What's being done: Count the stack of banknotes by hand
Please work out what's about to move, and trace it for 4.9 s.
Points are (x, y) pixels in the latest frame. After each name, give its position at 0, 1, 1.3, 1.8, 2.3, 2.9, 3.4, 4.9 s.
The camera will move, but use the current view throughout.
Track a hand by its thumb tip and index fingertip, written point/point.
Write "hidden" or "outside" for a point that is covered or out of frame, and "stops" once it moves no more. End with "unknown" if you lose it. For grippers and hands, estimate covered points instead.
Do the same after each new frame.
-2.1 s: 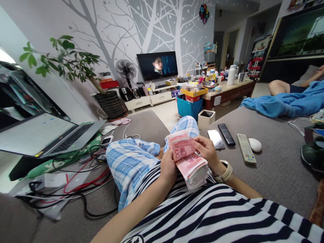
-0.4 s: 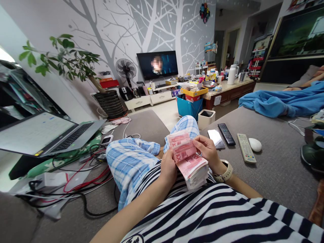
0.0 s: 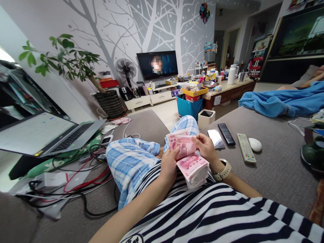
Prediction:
left hand: (180, 147)/(182, 143) (174, 147)/(178, 148) (175, 147)/(178, 147) (176, 148)/(179, 149) (179, 148)/(181, 144) (174, 147)/(178, 146) (174, 147)/(178, 147) (176, 148)/(181, 149)

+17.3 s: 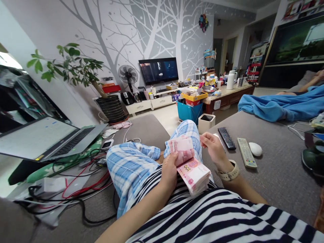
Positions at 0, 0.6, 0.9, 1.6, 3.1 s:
right hand: (201, 137)/(203, 144) (195, 141)/(198, 149) stops

